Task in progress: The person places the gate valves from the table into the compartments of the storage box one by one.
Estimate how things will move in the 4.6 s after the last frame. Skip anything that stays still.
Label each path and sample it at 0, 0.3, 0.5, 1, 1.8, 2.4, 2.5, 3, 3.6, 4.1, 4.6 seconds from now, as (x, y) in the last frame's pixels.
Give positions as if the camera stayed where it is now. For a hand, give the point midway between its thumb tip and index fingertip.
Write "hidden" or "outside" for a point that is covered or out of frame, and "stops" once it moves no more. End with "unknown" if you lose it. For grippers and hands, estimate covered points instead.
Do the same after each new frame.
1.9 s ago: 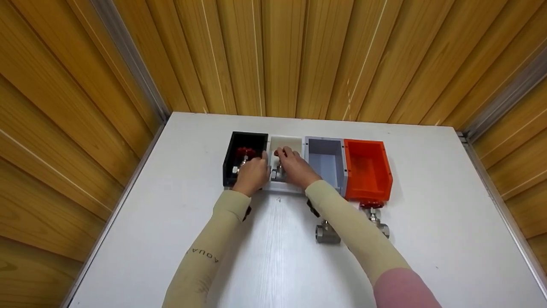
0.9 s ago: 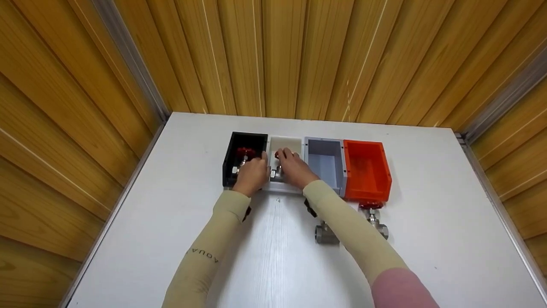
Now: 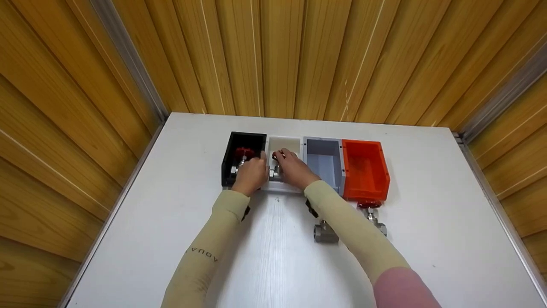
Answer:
left hand: (270, 162) (270, 162) (270, 162) (271, 163) (278, 160) (286, 161) (288, 162) (294, 164) (300, 165) (304, 166) (308, 168)
right hand: (283, 165) (283, 166) (282, 167) (283, 165) (286, 167) (292, 170) (293, 170) (301, 172) (308, 176) (312, 179) (316, 184)

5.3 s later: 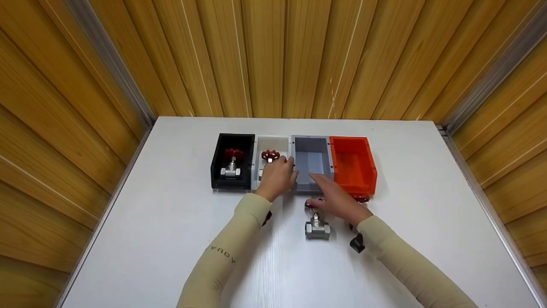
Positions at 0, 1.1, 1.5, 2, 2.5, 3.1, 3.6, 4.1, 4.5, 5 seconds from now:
steel gate valve with red handwheel: (316, 220) (316, 220) (316, 220) (316, 219) (316, 219) (318, 215) (317, 209) (316, 200) (316, 195) (315, 188)
right hand: (311, 191) (316, 214) (317, 219) (319, 222) (319, 219) (321, 216) (320, 210) (319, 202) (319, 197) (318, 190)

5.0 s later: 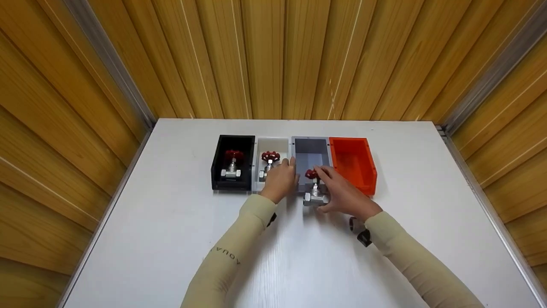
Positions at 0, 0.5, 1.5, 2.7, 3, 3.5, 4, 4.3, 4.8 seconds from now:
steel gate valve with red handwheel: (315, 189) (313, 181) (313, 171) (312, 164) (310, 165) (309, 166) stops
right hand: (318, 191) (317, 183) (317, 172) (315, 165) (313, 166) stops

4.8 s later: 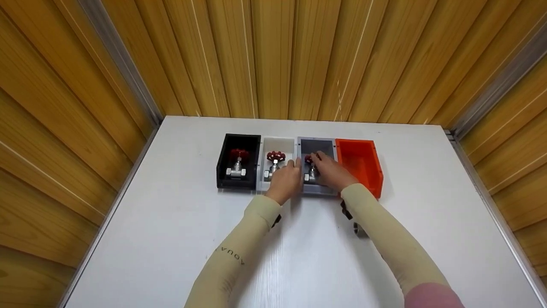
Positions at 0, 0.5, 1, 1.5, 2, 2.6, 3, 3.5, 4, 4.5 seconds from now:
left hand: (306, 168) (306, 169) (306, 168) (314, 172) (324, 173) (334, 176) (340, 176) (343, 174) stops
right hand: (318, 170) (317, 171) (323, 170) (330, 174) (344, 181) (360, 192) (364, 203) (365, 213) (367, 221) (370, 221)

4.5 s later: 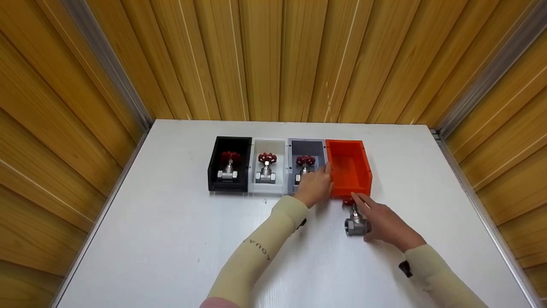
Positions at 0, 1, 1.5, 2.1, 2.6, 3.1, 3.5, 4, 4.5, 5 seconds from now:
steel gate valve with red handwheel: (356, 217) (356, 216) (354, 212) (355, 200) (353, 191) (352, 186) (350, 181) (350, 177) (350, 172) (349, 167)
right hand: (361, 219) (363, 217) (360, 213) (362, 203) (360, 195) (359, 187) (357, 183) (355, 179) (356, 175) (355, 170)

